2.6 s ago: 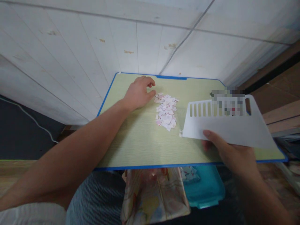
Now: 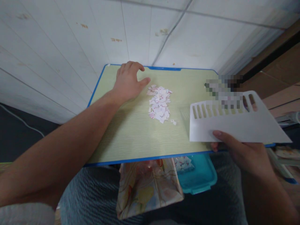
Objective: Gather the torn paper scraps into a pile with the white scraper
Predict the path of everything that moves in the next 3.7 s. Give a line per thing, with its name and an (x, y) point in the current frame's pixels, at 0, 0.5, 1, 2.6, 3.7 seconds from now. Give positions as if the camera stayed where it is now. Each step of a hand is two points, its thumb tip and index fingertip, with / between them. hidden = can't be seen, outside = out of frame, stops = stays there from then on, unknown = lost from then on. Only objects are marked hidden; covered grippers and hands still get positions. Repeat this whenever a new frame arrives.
white slotted plastic scraper: hidden (218, 108) (225, 117) hidden (208, 154)
left hand: (152, 78)/(147, 69) (147, 80)/(145, 71) (150, 80)/(147, 67) (144, 76)/(142, 70) (144, 78)/(144, 69)

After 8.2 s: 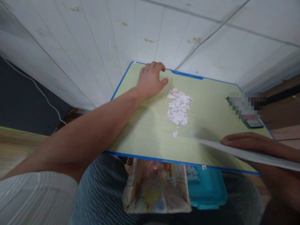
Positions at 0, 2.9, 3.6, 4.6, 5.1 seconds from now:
white slotted plastic scraper: (246, 154) (236, 101) (211, 103) (227, 111) (235, 119)
pile of torn paper scraps: (179, 108) (179, 108) (173, 110) (176, 109) (177, 109)
right hand: (242, 158)/(228, 150) (218, 108)/(221, 113) (193, 114)/(196, 120) (207, 122)/(209, 133) (211, 127)/(213, 137)

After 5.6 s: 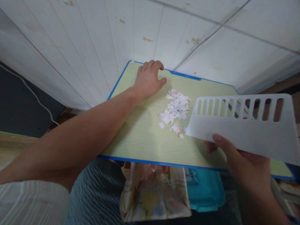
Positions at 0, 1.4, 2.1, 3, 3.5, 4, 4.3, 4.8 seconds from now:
white slotted plastic scraper: (239, 125) (238, 128) (229, 127) (225, 119) (222, 126) (213, 114) (209, 108) (214, 119)
pile of torn paper scraps: (176, 109) (176, 109) (175, 110) (174, 110) (171, 110) (171, 110) (166, 113) (169, 111)
right hand: (212, 135)/(214, 148) (213, 138)/(222, 146) (206, 139)/(209, 154) (201, 129)/(202, 141) (201, 140)/(206, 152) (191, 128)/(197, 141) (188, 123)/(193, 137) (194, 134)/(200, 145)

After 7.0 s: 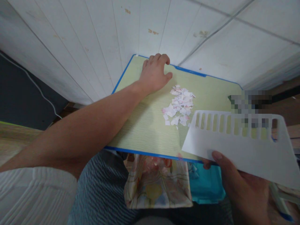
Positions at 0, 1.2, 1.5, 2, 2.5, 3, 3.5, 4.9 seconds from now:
white slotted plastic scraper: hidden (234, 114) (234, 111) (227, 118) (228, 113) (225, 114) (225, 120) (230, 136)

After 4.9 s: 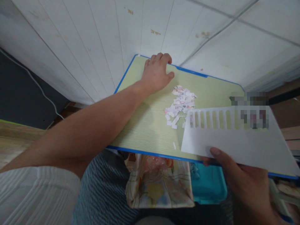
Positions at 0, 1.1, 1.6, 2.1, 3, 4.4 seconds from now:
white slotted plastic scraper: (232, 136) hidden (233, 119) (238, 118) hidden (238, 112)

